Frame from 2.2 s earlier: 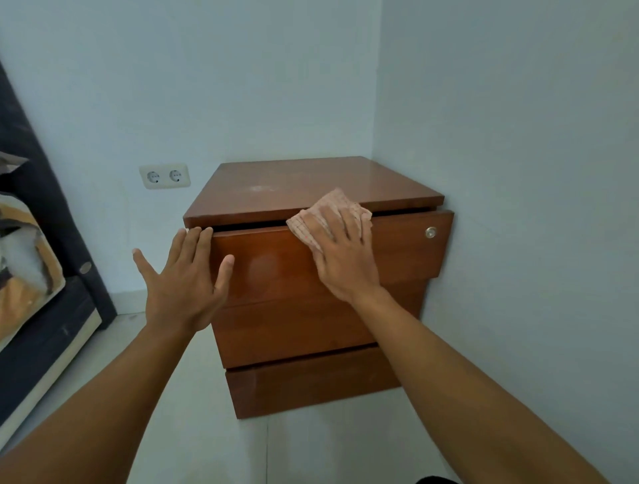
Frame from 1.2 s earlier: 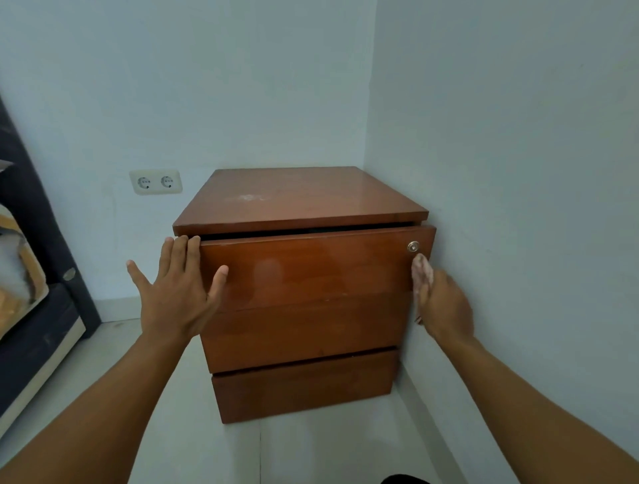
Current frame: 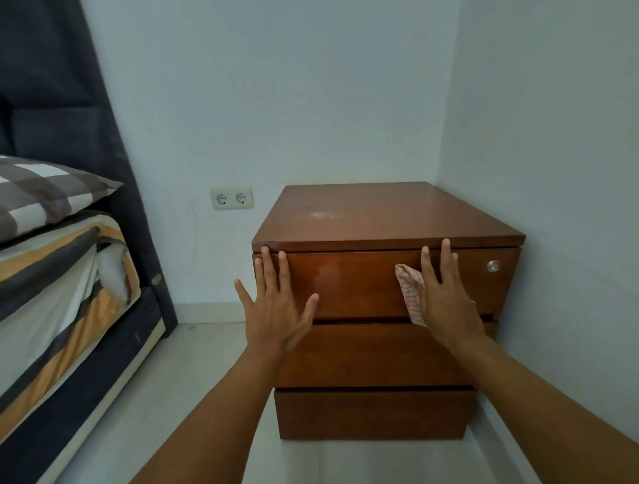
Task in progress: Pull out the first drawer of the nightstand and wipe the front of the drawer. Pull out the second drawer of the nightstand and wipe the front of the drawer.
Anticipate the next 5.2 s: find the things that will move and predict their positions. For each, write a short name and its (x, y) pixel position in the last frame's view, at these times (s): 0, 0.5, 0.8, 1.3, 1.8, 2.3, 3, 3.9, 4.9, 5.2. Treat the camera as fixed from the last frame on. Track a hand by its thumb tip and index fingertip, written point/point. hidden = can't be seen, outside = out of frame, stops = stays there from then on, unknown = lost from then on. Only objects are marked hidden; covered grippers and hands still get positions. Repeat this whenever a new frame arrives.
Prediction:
pink checked cloth: (410, 292) (405, 371) (403, 380) (405, 381) (412, 387) (308, 315) (431, 338) (317, 359) (481, 385) (307, 399)
plain wooden drawer: (379, 354) (379, 354) (379, 354) (376, 354) (379, 369) (384, 370) stops
left hand: (317, 290)/(280, 252) (314, 345)/(297, 315) (321, 354)/(302, 323) (326, 348)/(300, 318) (324, 355)/(299, 336) (281, 367)/(270, 329) (283, 361)/(268, 329) (281, 359)/(268, 330) (284, 366)/(270, 335) (286, 364)/(269, 334)
right hand: (421, 292)/(429, 247) (404, 357)/(395, 333) (403, 354)/(397, 316) (400, 356)/(395, 318) (399, 355)/(394, 340) (276, 327)/(263, 308) (413, 346)/(409, 329) (309, 373)/(299, 349) (475, 410)/(493, 381) (313, 413)/(309, 407)

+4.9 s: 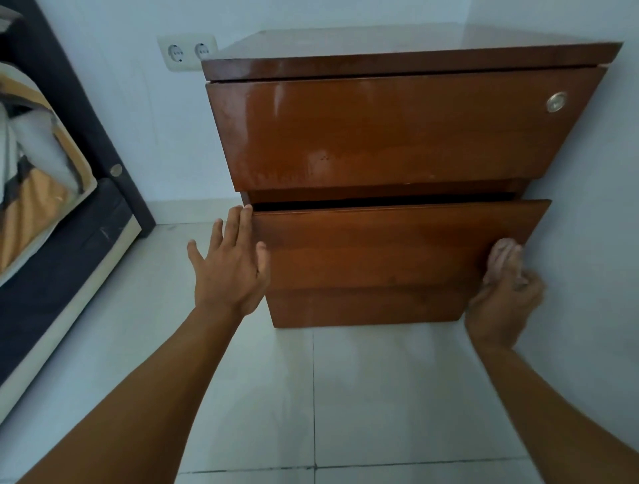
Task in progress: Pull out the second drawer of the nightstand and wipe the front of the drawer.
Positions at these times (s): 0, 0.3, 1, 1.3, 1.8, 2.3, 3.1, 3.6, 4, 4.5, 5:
pink checked cloth: (501, 259) (298, 281) (464, 254) (470, 277) (421, 248) (405, 256) (374, 305) (376, 303) (378, 311) (291, 291) (395, 288)
plain wooden drawer: (391, 247) (392, 245) (382, 247) (384, 247) (382, 234) stops
left hand: (266, 240)/(247, 206) (269, 237)/(247, 206) (272, 236)/(247, 208) (277, 253)/(243, 213) (311, 254)/(284, 220) (312, 263)/(287, 230) (327, 299)/(304, 271) (324, 293)/(303, 274) (315, 296)/(296, 276) (282, 314)/(271, 284) (287, 308)/(269, 285)
right hand: (491, 285)/(515, 255) (306, 296)/(300, 289) (469, 278)/(481, 260) (482, 301)/(492, 274) (421, 272)/(437, 217) (405, 278)/(411, 233) (364, 313)/(379, 272) (368, 309)/(378, 272) (366, 310)/(369, 275) (272, 310)/(274, 285) (387, 298)/(381, 280)

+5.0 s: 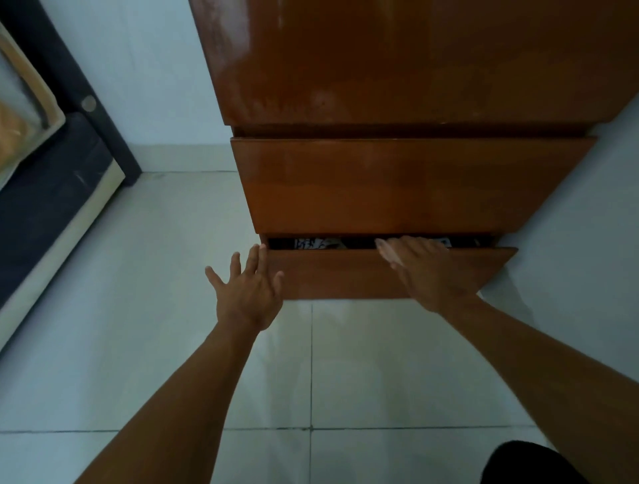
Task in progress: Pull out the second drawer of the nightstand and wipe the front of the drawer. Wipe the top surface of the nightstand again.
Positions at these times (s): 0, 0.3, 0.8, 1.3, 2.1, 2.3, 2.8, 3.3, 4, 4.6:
pink checked cloth: (404, 250) (480, 252) (495, 244) (329, 255) (487, 251) (479, 257) (334, 278) (479, 266) (427, 250) (417, 243)
plain wooden drawer holding items: (374, 273) (380, 275) (379, 276) (372, 278) (374, 277) (371, 278) (374, 278) (376, 275) (379, 271) (369, 251)
left hand: (283, 269)/(263, 243) (288, 273)/(262, 245) (288, 274)/(262, 246) (283, 278)/(263, 248) (287, 282)/(261, 250) (288, 281)/(262, 249) (288, 282)/(263, 249) (289, 282)/(262, 249) (309, 280)/(278, 251) (312, 261)/(281, 233)
right hand: (395, 261)/(388, 242) (483, 259)/(488, 243) (506, 259)/(493, 235) (300, 272)/(311, 243) (481, 260)/(488, 233) (483, 248)/(480, 245) (307, 295)/(320, 269) (459, 272)/(482, 249) (428, 272)/(413, 244) (438, 276)/(409, 229)

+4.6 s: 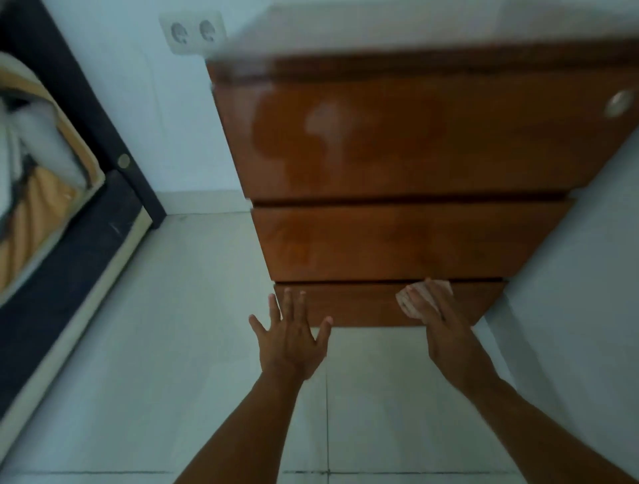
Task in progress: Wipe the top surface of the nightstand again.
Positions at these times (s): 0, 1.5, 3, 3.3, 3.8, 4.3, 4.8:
pink checked cloth: (422, 297) (328, 11) outside outside outside (298, 14) (289, 18)
left hand: (328, 317)/(300, 288) (282, 18)/(284, 23) outside/(208, 10) outside (234, 7)/(234, 20) (307, 12)/(304, 10) (302, 20)/(297, 15)
right hand: (444, 327)/(414, 286) (315, 11)/(311, 18) outside/(251, 8) outside (278, 7)/(282, 2) (340, 20)/(348, 13) (341, 21)/(347, 15)

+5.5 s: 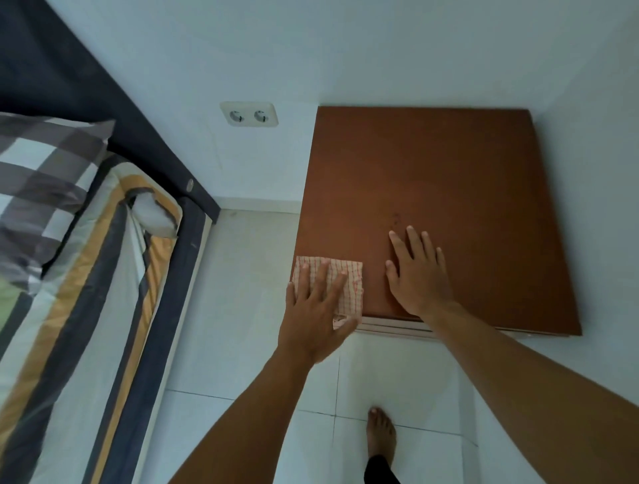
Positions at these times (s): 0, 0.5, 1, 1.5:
pink checked cloth: (329, 287) (366, 323) (454, 201) (519, 269)
left hand: (354, 313)/(341, 273) (355, 345)/(371, 317) (461, 229)/(453, 176) (403, 244)/(400, 211)
right hand: (389, 259)/(395, 231) (424, 272)/(417, 258) (477, 201)/(455, 214) (545, 260)/(569, 244)

